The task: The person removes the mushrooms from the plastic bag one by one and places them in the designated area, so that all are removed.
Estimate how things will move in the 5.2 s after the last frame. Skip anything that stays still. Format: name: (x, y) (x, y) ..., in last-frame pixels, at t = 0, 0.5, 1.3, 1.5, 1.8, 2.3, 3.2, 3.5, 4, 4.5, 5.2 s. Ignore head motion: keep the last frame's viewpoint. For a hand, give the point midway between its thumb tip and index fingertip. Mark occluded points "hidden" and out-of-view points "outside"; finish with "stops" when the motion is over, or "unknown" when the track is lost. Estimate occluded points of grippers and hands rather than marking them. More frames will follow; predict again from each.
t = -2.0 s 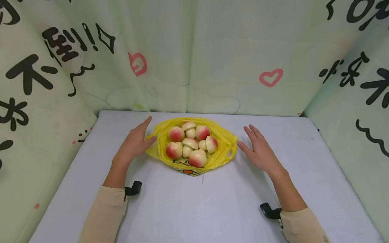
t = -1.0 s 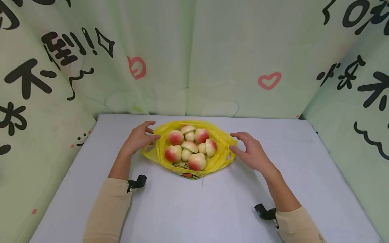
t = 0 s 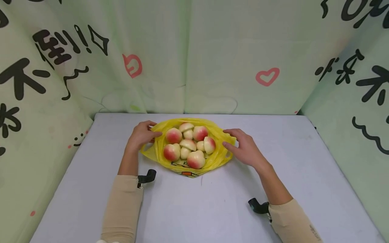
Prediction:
right hand: (228, 137) (227, 138) (220, 138) (219, 138) (217, 139) (213, 141) (211, 144) (211, 144) (212, 143) (212, 143) (217, 140)

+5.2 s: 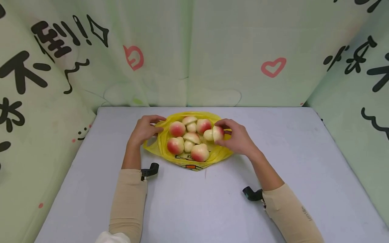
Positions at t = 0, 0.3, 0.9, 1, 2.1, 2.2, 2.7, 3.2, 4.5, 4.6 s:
red-capped toy mushroom: (215, 134) (217, 132) (225, 127) (227, 126) (244, 117) (244, 117) (243, 121) (241, 121) stops
right hand: (220, 134) (223, 132) (230, 126) (231, 125) (249, 115) (249, 116) (248, 119) (246, 118) (247, 113) (247, 113)

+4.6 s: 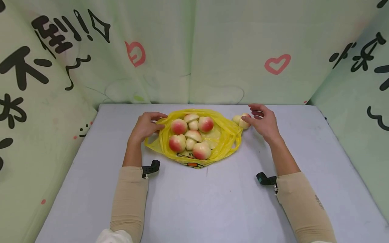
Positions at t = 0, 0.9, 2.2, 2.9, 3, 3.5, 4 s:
right hand: (250, 111) (245, 112) (230, 117) (219, 120) (218, 120) (214, 122) (211, 123)

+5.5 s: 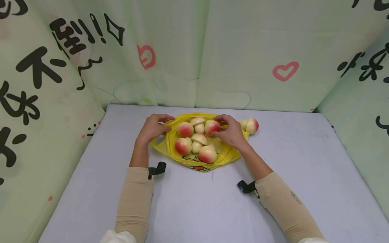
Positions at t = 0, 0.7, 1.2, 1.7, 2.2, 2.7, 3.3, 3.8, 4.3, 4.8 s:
red-capped toy mushroom: (213, 128) (215, 126) (220, 125) (226, 123) (233, 120) (243, 117) (250, 117) (259, 118) (268, 119) (269, 124)
right hand: (218, 126) (221, 125) (226, 124) (232, 122) (240, 119) (249, 116) (256, 116) (264, 116) (273, 117) (274, 122)

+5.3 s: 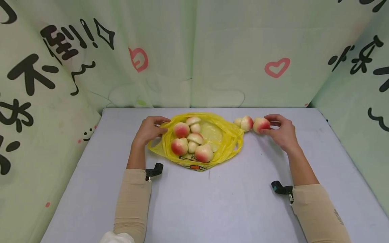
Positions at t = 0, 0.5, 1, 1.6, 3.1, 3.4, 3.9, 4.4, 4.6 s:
right hand: (266, 123) (265, 124) (265, 124) (267, 122) (251, 121) (247, 124) (236, 128) (228, 133) (224, 135)

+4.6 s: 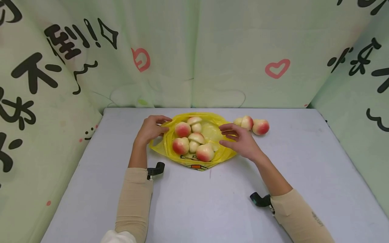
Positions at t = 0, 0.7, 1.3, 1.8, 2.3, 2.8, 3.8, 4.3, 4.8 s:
red-capped toy mushroom: (205, 153) (205, 153) (205, 153) (204, 153) (205, 153) (206, 152) (211, 151) (215, 150) (225, 147)
right hand: (225, 135) (216, 142) (211, 147) (209, 150) (209, 151) (210, 150) (215, 150) (220, 148) (229, 145)

